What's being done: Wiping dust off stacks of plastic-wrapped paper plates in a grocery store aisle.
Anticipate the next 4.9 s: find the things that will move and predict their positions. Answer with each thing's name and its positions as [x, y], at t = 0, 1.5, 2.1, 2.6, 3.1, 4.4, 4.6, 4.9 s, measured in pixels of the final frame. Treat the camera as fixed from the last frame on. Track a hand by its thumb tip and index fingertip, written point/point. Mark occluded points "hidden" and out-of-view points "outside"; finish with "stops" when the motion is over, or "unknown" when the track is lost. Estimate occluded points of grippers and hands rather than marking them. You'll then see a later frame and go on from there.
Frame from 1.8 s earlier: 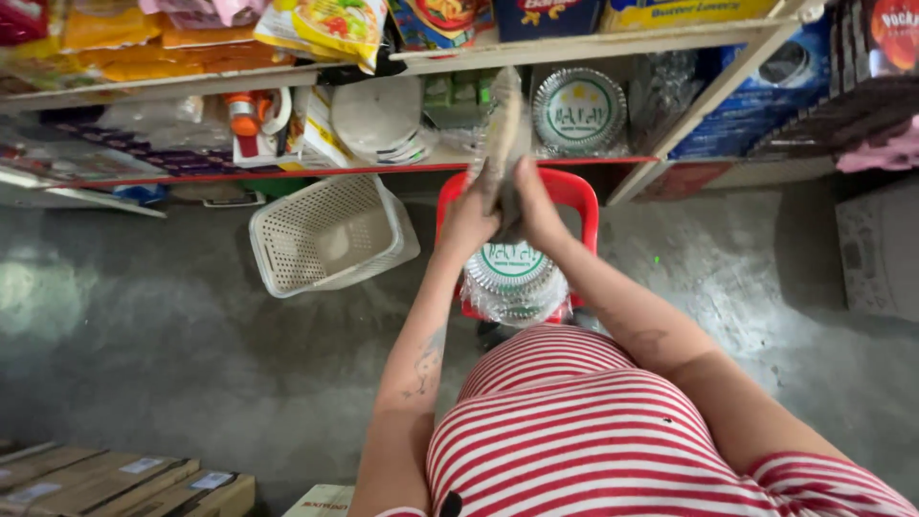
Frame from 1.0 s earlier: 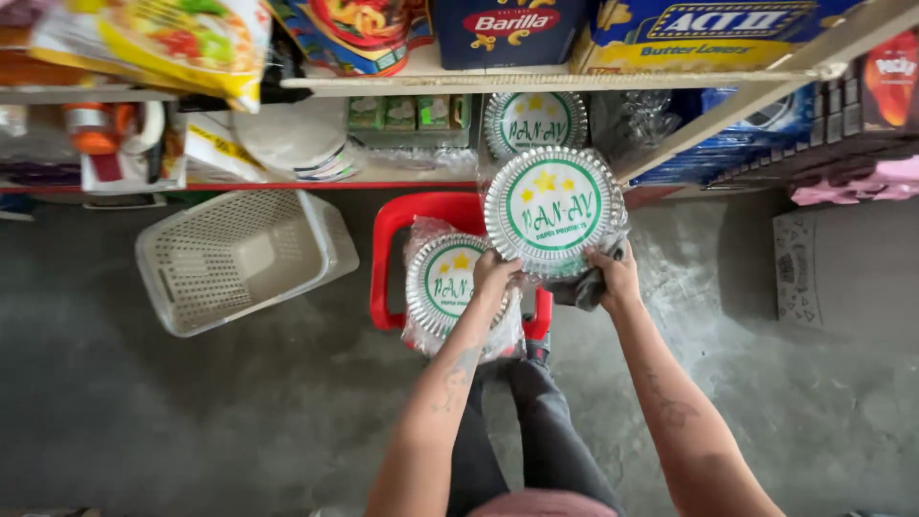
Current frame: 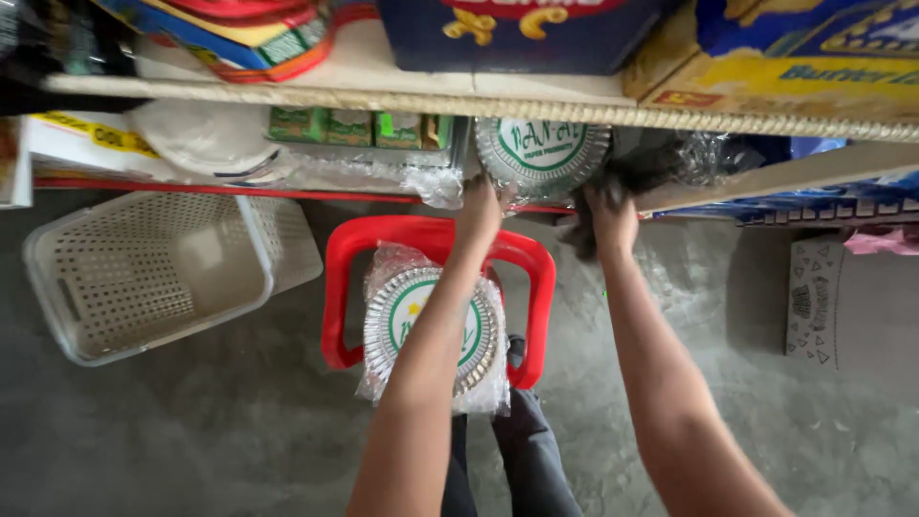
gray cleaning cloth: [586, 227] [282, 407] [302, 516] [311, 441] [367, 437] [150, 390] [237, 490] [412, 390]
wrapped pack of silver paper plates: [541, 144] [568, 206] stops
wrapped pack of silver paper plates: [431, 327] [382, 229] [348, 268] [452, 327] [272, 345] [313, 370] [206, 344] [363, 352]
left hand: [509, 179]/[491, 174] [277, 361]/[272, 289] [50, 379]/[191, 290] [200, 380]/[280, 355] outside/[97, 361] [5, 424]/[105, 431] outside/[40, 386] [103, 397]/[217, 391]
right hand: [589, 186]/[613, 179] [211, 442]/[176, 388] outside/[136, 477] [180, 503]/[173, 329] [256, 483]/[261, 398] [46, 411]/outside outside/[110, 450] [278, 344]/[319, 263]

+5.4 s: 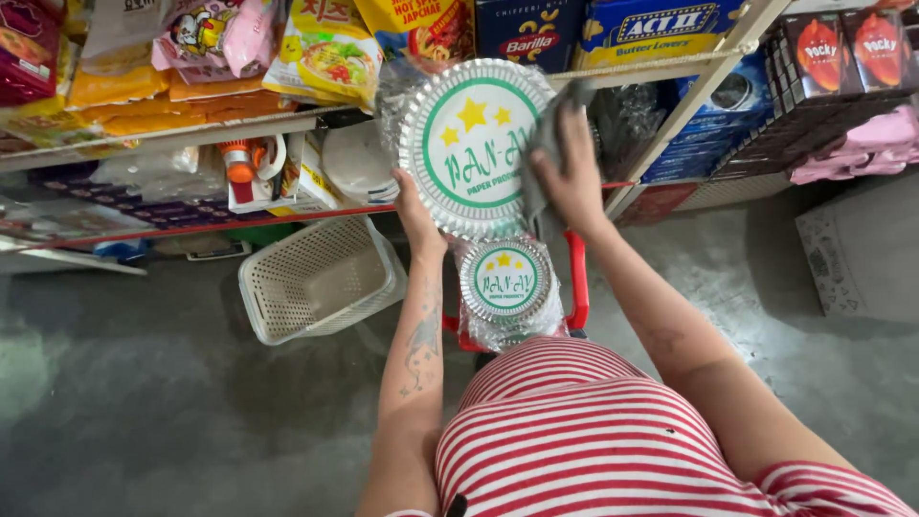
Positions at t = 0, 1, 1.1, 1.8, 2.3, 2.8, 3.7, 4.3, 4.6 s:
gray cleaning cloth: [549, 155] [499, 192] [502, 176] [497, 175] [513, 175] [536, 126] [495, 176] [542, 180] [494, 213]
wrapped pack of silver paper plates: [481, 148] [521, 155] [529, 160] [515, 151] [484, 150] [509, 174] [511, 194] [494, 155] [488, 168]
left hand: [396, 167]/[424, 157] [450, 172]/[473, 158] [455, 184]/[475, 166] [424, 172]/[462, 155] [406, 168]/[453, 148] [431, 183]/[476, 155] [425, 185]/[462, 173] [452, 178]/[436, 180] [447, 184]/[462, 183]
right hand: [531, 155]/[561, 107] [455, 238]/[440, 171] [454, 206]/[438, 141] [451, 210]/[439, 150] [469, 198]/[482, 140] [503, 112]/[526, 59] [435, 196]/[431, 145] [525, 178]/[534, 160] [485, 231]/[484, 204]

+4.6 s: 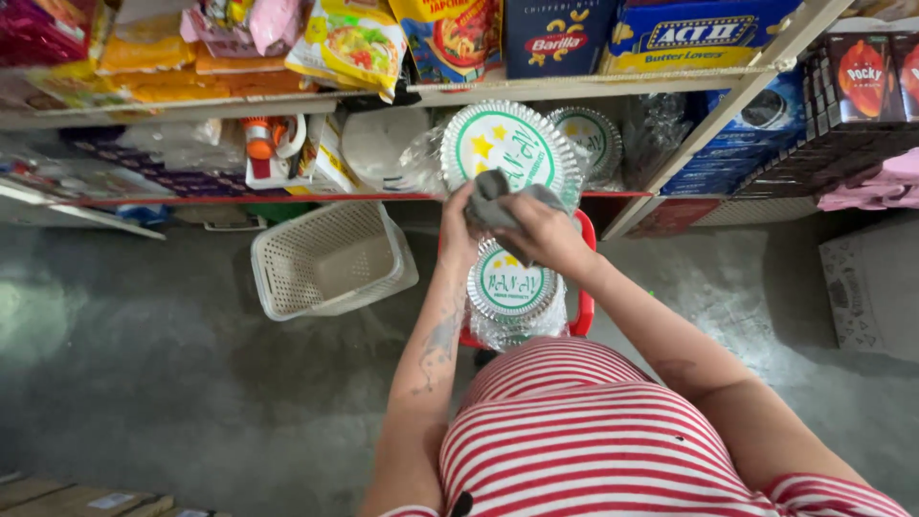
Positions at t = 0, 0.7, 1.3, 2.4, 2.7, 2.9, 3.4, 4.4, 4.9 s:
gray cleaning cloth: [510, 210] [505, 197] [513, 185] [541, 124] [477, 201] [501, 121] [499, 145] [529, 157] [557, 171]
wrapped pack of silver paper plates: [507, 164] [496, 159] [524, 178] [511, 171] [438, 151] [457, 157] [442, 147] [459, 160] [507, 155]
left hand: [464, 177]/[480, 177] [403, 156]/[433, 150] [432, 163]/[460, 158] [434, 162]/[460, 169] [361, 161]/[394, 165] [376, 173]/[409, 167] [363, 159]/[399, 165] [384, 151]/[416, 169] [472, 151]/[457, 158]
right hand: [499, 227]/[500, 200] [468, 230]/[458, 188] [462, 198]/[457, 150] [499, 110]/[522, 72] [454, 222]/[440, 185] [487, 131]/[496, 83] [484, 154]/[501, 105] [533, 140]/[542, 105] [552, 169]/[564, 148]

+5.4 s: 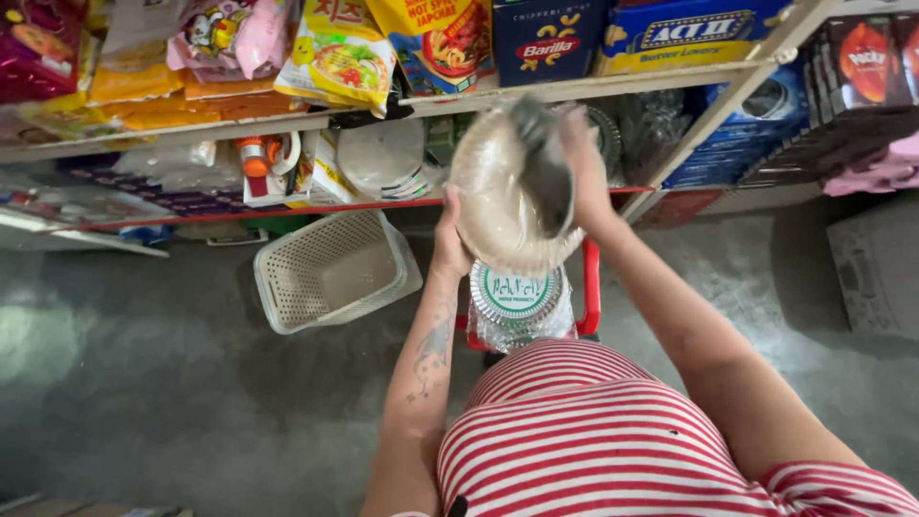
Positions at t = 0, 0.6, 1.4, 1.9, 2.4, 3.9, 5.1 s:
gray cleaning cloth: [543, 165] [521, 169] [504, 178] [565, 188] [554, 145] [553, 181] [567, 179]
wrapped pack of silver paper plates: [514, 187] [522, 187] [468, 190] [500, 164] [469, 167] [560, 164] [569, 165]
left hand: [448, 185]/[484, 175] [449, 189]/[482, 178] [404, 174]/[445, 166] [444, 171]/[404, 152] [388, 189]/[414, 179] [472, 155]/[485, 159] [486, 168]/[503, 189]
right hand: [542, 157]/[557, 120] [482, 167]/[478, 110] [492, 174]/[495, 133] [569, 156]/[581, 151] [523, 128]/[557, 91] [493, 213]/[497, 155] [521, 218]/[510, 174]

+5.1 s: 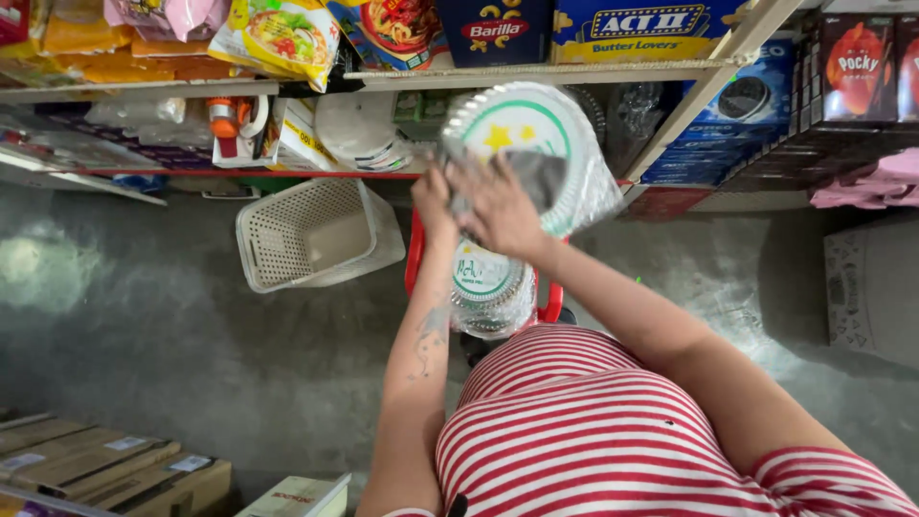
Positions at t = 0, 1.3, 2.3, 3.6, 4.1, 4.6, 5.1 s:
gray cleaning cloth: [510, 178] [514, 164] [519, 188] [471, 187] [428, 157] [450, 209] [532, 169]
wrapped pack of silver paper plates: [523, 161] [441, 190] [443, 173] [459, 169] [468, 188] [429, 160] [445, 170]
left hand: [432, 157]/[453, 180] [367, 166]/[395, 177] [356, 151]/[387, 161] [390, 179]/[422, 167] [394, 173]/[426, 172] [354, 150]/[400, 140] [369, 165]/[361, 154]
right hand: [458, 214]/[451, 167] [496, 178]/[513, 132] [507, 175]/[537, 139] [446, 194]/[453, 143] [392, 174]/[383, 147] [424, 237]/[416, 183] [523, 161]/[536, 144]

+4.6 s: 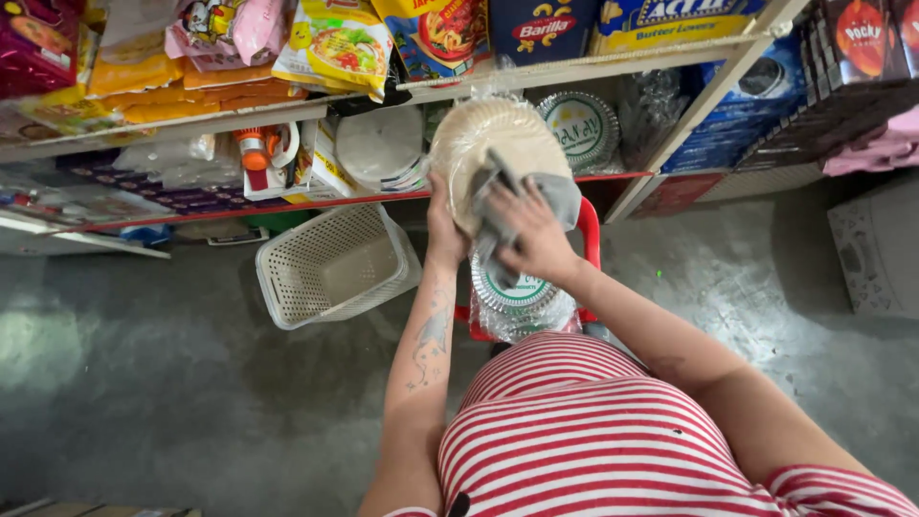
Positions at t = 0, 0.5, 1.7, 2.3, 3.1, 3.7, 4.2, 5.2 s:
gray cleaning cloth: [524, 213] [583, 171] [509, 217] [545, 165] [608, 284] [617, 195] [602, 183] [562, 242]
wrapped pack of silver paper plates: [501, 168] [505, 179] [492, 178] [532, 202] [575, 211] [589, 142] [578, 135] [571, 134]
left hand: [433, 164]/[467, 154] [442, 179]/[424, 172] [413, 181]/[432, 181] [456, 188]/[472, 192] [517, 194]/[517, 211] [559, 180]/[549, 177] [547, 153]/[537, 147] [496, 287]/[488, 287]
right hand: [499, 242]/[490, 191] [574, 164]/[585, 148] [470, 272]/[455, 234] [486, 185]/[490, 139] [612, 247]/[617, 243] [622, 166]/[630, 159] [605, 150]/[618, 150] [559, 264]/[561, 232]

